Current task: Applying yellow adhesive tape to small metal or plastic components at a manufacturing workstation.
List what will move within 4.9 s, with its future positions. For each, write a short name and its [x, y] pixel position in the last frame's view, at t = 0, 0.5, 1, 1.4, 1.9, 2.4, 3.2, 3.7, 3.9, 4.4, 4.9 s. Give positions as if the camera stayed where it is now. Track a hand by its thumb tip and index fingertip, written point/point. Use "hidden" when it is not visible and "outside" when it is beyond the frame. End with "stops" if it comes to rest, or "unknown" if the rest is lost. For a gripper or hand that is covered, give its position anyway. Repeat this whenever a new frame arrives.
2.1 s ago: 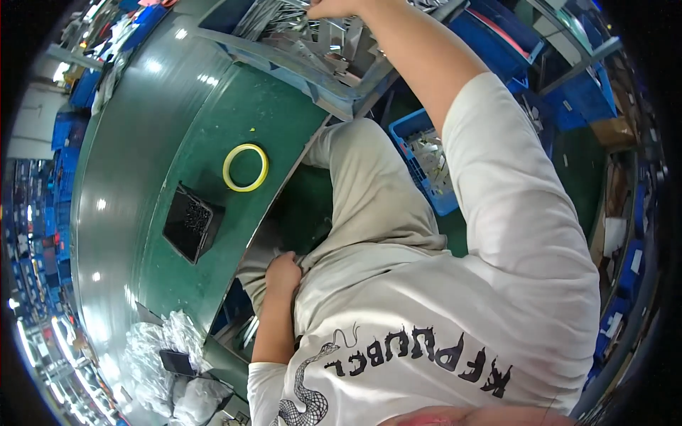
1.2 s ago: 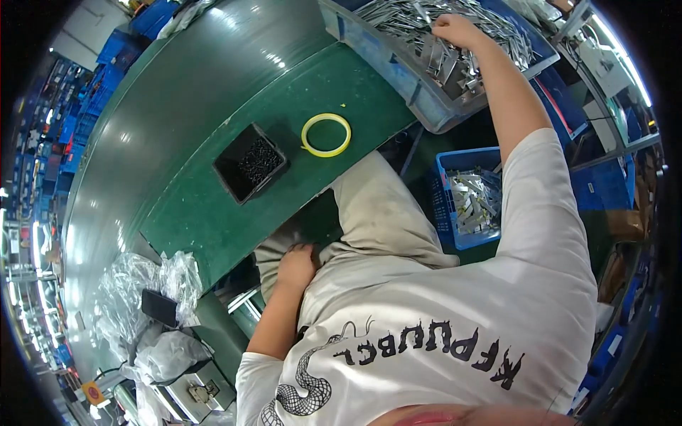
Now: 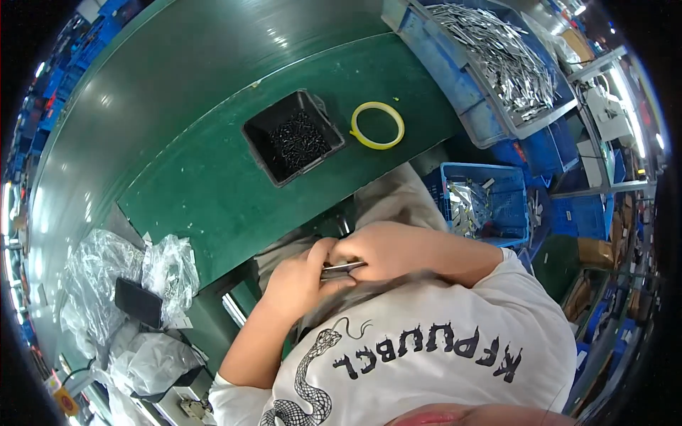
yellow tape roll: [377, 125] [374, 123] [389, 182] [392, 205] [380, 212] [379, 212] [378, 218] [377, 209] [383, 207] [379, 208] [377, 211]
flat silver metal strip: [343, 267] [335, 239] [319, 232] [353, 224] [344, 231] [343, 232] [341, 233] [347, 261] [337, 238] [336, 233] [337, 231]
left hand: [352, 283]/[334, 245] [344, 255]/[343, 238] [331, 231]/[333, 223] [353, 227]/[353, 226] [350, 237]/[351, 227] unknown
right hand: [355, 276]/[344, 265] [369, 146]/[372, 128] [405, 198]/[403, 189] [400, 224]/[398, 215] [389, 234]/[385, 224] [387, 233]/[385, 222] [383, 242]/[380, 230] [375, 239]/[379, 225] [383, 232]/[387, 219] [381, 237]/[381, 220] [377, 240]/[375, 221]

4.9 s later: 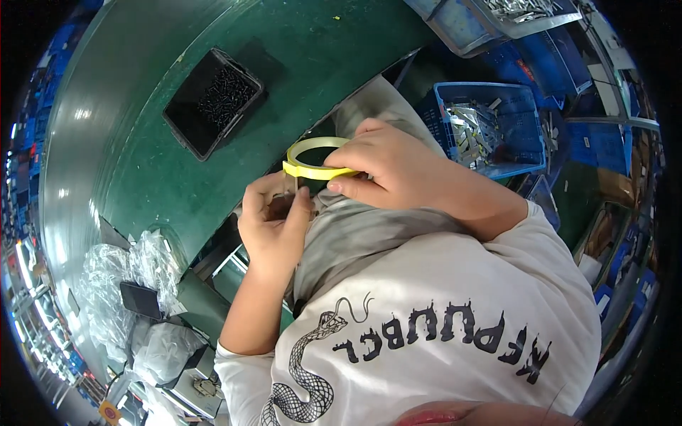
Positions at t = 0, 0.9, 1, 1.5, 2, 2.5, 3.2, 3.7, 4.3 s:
yellow tape roll: [323, 159] [336, 152] [336, 153] [340, 133] [255, 46] [236, 58] [292, 35] stops
flat silver metal strip: [292, 187] [297, 202] [300, 207] [299, 209] [253, 125] [249, 120] [261, 197] [383, 159] hidden
left hand: [306, 192]/[279, 175] [286, 194]/[287, 185] [286, 194]/[287, 186] [279, 158]/[276, 167] [214, 62]/[220, 85] [214, 65]/[223, 81] [214, 135]/[228, 146] [392, 171]/[398, 118] [291, 186]/[296, 172]
right hand: [338, 192]/[331, 169] [345, 183]/[339, 161] [346, 183]/[340, 162] [341, 166]/[332, 146] [258, 57]/[272, 52] [255, 60]/[270, 62] [327, 147]/[316, 120] [402, 173]/[395, 165] [526, 8]/[524, 4]

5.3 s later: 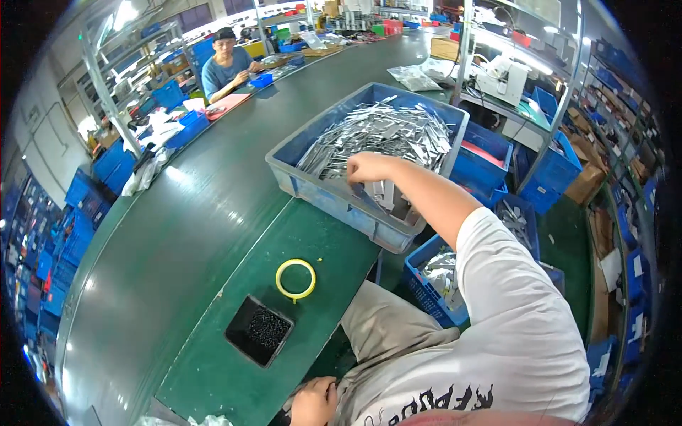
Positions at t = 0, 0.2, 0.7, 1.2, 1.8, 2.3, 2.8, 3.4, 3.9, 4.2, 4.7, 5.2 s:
yellow tape roll: [295, 279] [295, 279] [295, 279] [295, 279] [343, 332] [336, 364] [336, 365] [332, 366] [345, 361] [340, 359] stops
flat silver metal strip: [364, 196] [371, 163] [320, 260] [300, 382] [323, 380] [325, 383] [322, 383] [330, 397] [323, 389] [319, 379] [321, 390] [315, 388]
left hand: [335, 385]/[334, 379] [341, 383]/[341, 377] [342, 385]/[337, 370] [294, 381]/[306, 369] [326, 381]/[329, 378] [330, 384]/[332, 382] [324, 378]/[333, 381] [317, 375]/[333, 387] [335, 382]/[319, 376] [319, 378]/[323, 373] [313, 381]/[321, 379] [327, 381]/[320, 380]
right hand: [351, 180]/[353, 174] [365, 142]/[368, 140] [360, 227]/[359, 225] [324, 320]/[322, 315] [357, 334]/[356, 331] [344, 372]/[344, 367] [343, 374]/[343, 369] [339, 374]/[341, 368] [343, 369]/[342, 360] [350, 373]/[345, 361] [347, 374]/[343, 362] [347, 378]/[343, 365]

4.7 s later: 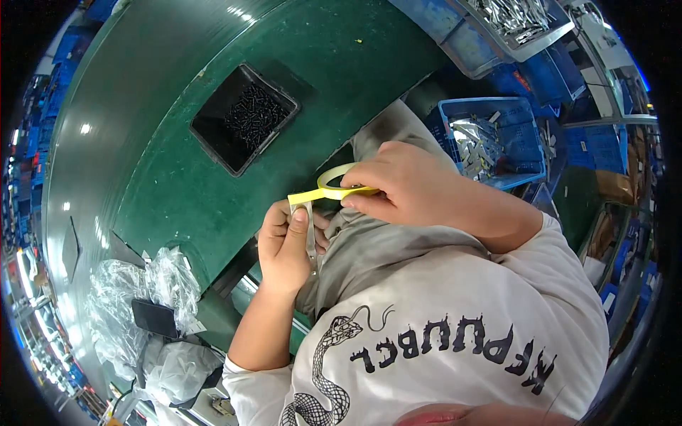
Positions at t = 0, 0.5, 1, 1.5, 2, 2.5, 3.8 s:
yellow tape roll: [348, 182] [345, 186] [344, 197] [343, 185] [344, 186] [344, 189] [326, 81]
flat silver metal strip: [306, 226] [298, 220] [299, 222] [295, 213] [295, 215] [301, 224] [283, 156]
left hand: [299, 209]/[309, 208] [316, 214]/[306, 209] [310, 216]/[302, 206] [296, 212]/[303, 204] [292, 216]/[301, 211] [319, 226]/[310, 218] [257, 123]/[289, 144]
right hand: [351, 211]/[350, 190] [349, 216]/[348, 195] [349, 222]/[347, 204] [352, 216]/[352, 197] [351, 217]/[350, 197] [349, 214]/[351, 196] [337, 116]/[309, 115]

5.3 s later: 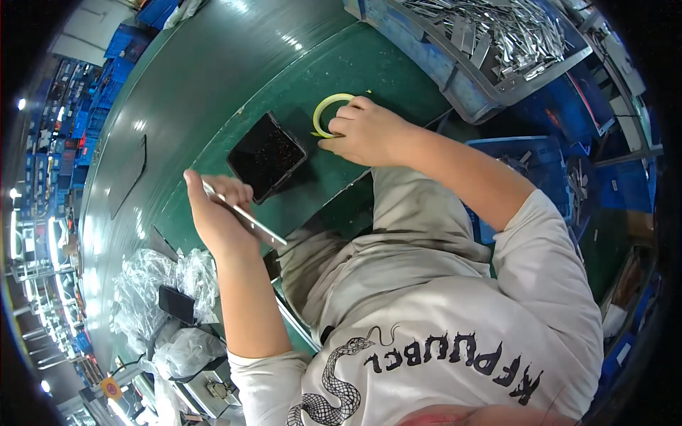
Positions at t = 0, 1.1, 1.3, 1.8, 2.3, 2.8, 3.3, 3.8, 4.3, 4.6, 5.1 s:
yellow tape roll: [336, 116] [341, 118] [341, 118] [341, 118] [341, 118] [341, 118] [341, 118] [341, 118] [340, 123] [360, 169] [332, 230]
flat silver metal strip: [245, 217] [411, 203] [498, 178] hidden hidden hidden hidden hidden hidden hidden hidden
flat silver metal strip: hidden hidden hidden hidden hidden hidden outside [344, 243] [325, 245] [305, 240] [313, 247]
left hand: [189, 172]/[217, 192] [368, 242]/[362, 203] [337, 255]/[328, 225] [329, 250]/[322, 239] [339, 244]/[331, 241] [335, 247]/[328, 241] [331, 249]/[326, 243] [334, 263]/[326, 238] [326, 249]/[337, 248] [311, 241]/[321, 238] [316, 242]/[325, 239]
right hand: [346, 154]/[329, 149] [425, 226]/[431, 218] [497, 199]/[503, 191] [478, 12]/[480, 9] [478, 48]/[492, 51] [487, 38]/[489, 36] [482, 15]/outside [345, 252]/[316, 210] [354, 147]/[352, 130] [370, 190]/[372, 183] [350, 253]/[349, 240]

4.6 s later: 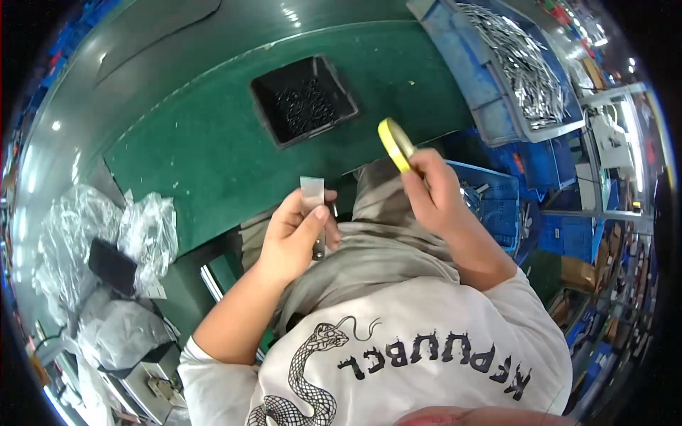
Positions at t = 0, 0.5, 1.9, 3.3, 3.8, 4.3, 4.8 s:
yellow tape roll: [397, 147] [362, 201] [352, 208] [326, 204] [325, 204] [356, 201] [357, 203]
flat silver metal strip: [314, 208] [323, 217] [308, 224] [308, 222] [305, 223] [303, 220] [307, 242]
left hand: [323, 209]/[333, 209] [331, 211]/[338, 211] [334, 237]/[323, 212] [329, 216]/[328, 212] [328, 216]/[328, 212] [325, 222]/[309, 208] [334, 235]/[325, 224]
right hand: [403, 171]/[405, 165] [378, 230]/[380, 215] [378, 247]/[370, 235] [352, 229]/[347, 222] [351, 232]/[350, 217] [350, 241]/[357, 230] [352, 243]/[356, 234]

